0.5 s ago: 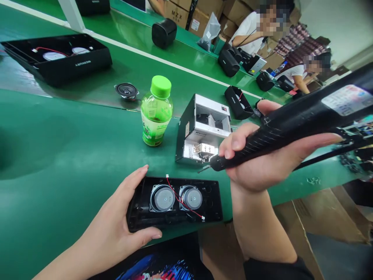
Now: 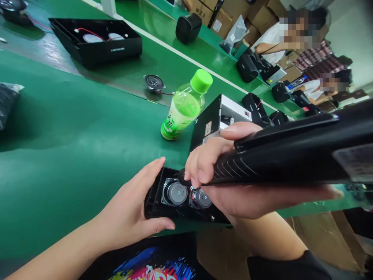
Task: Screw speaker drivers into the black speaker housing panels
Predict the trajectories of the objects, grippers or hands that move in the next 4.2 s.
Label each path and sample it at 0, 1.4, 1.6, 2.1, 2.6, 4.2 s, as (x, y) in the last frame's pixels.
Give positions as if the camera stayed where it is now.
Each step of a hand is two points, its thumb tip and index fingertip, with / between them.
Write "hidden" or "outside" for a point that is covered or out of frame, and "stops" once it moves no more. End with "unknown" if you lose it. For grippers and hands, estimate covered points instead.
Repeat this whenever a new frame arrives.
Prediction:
black electric screwdriver: (280, 152) (232, 153) hidden outside hidden outside
left hand: (172, 223)/(162, 161) (169, 216)/(164, 161) (165, 210)/(161, 160) (161, 206)/(156, 158) (167, 213)/(163, 160) (163, 214)/(170, 158)

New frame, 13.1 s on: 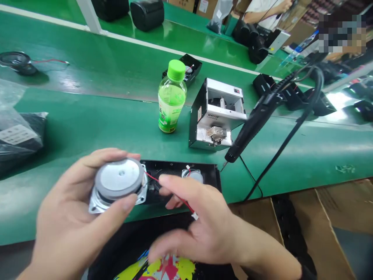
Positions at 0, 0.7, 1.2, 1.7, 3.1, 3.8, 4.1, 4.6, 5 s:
black electric screwdriver: (254, 123) (254, 123) (254, 123) (254, 123) (254, 123) (291, 125) (326, 131) outside (319, 66)
black speaker housing panel: (172, 179) (172, 179) (172, 179) (172, 179) (172, 179) (170, 182) (167, 181) (167, 184) (168, 189)
round speaker driver with wire: (193, 177) (201, 170) (201, 170) (193, 173) (199, 175) (198, 179) (195, 180) (193, 181) (192, 183)
round speaker driver with wire: (119, 184) (167, 183) (164, 183) (166, 181) (168, 180) hidden hidden hidden hidden
left hand: (134, 187)/(121, 154) (162, 186)/(174, 180) (151, 185)/(169, 176) (155, 186)/(172, 175) (166, 184)/(176, 177) (195, 186)/(189, 177) (189, 185)/(189, 178) (186, 186)/(189, 182) (184, 192)/(192, 180)
right hand: (147, 254)/(160, 186) (195, 193)/(193, 186) (174, 183)/(183, 175) (193, 181)/(192, 183) (222, 166)/(220, 156) (283, 132)/(269, 125) (357, 122)/(293, 110) unknown

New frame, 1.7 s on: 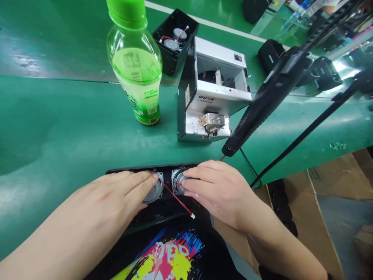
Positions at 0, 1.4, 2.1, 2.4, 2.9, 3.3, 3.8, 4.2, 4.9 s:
black electric screwdriver: (265, 101) (265, 101) (315, 106) outside hidden hidden hidden hidden hidden
black speaker housing panel: (165, 193) (165, 193) (155, 190) (151, 188) (154, 190) (157, 193) stops
round speaker driver with wire: (182, 181) (189, 185) (191, 182) (187, 182) (185, 181) (185, 181) (188, 185) stops
left hand: (137, 198)/(157, 181) (148, 197)/(162, 182) (187, 191)/(181, 177) (180, 189)/(180, 177) (177, 188)/(181, 182) (176, 193)/(184, 177) (189, 180)/(185, 158) (202, 174)/(202, 178) (190, 179)/(194, 165)
right hand: (184, 188)/(184, 188) (219, 169)/(217, 157) (303, 117)/(280, 107) outside/(326, 82) unknown

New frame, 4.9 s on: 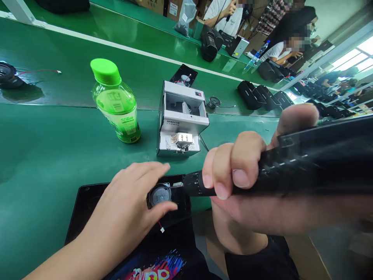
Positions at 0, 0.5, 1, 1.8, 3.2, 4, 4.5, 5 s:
black electric screwdriver: (257, 153) (227, 152) (214, 153) (209, 168) (243, 183) (213, 201) (183, 237) (200, 252)
left hand: (163, 191)/(166, 177) (155, 206)/(158, 194) (157, 205)/(156, 197) (157, 203)/(158, 193) (151, 204)/(159, 192) (153, 205)/(158, 194) (156, 204)/(158, 194) (158, 203)/(158, 193)

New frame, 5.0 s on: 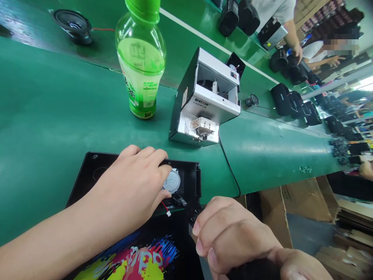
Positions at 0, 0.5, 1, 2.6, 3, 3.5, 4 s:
left hand: (162, 188)/(164, 178) (162, 187)/(163, 178) (160, 189)/(165, 179) (155, 216)/(164, 196) (158, 213)/(165, 195) (154, 210)/(164, 194) (156, 210)/(165, 192)
right hand: (254, 263)/outside (219, 253)/(217, 278) unknown

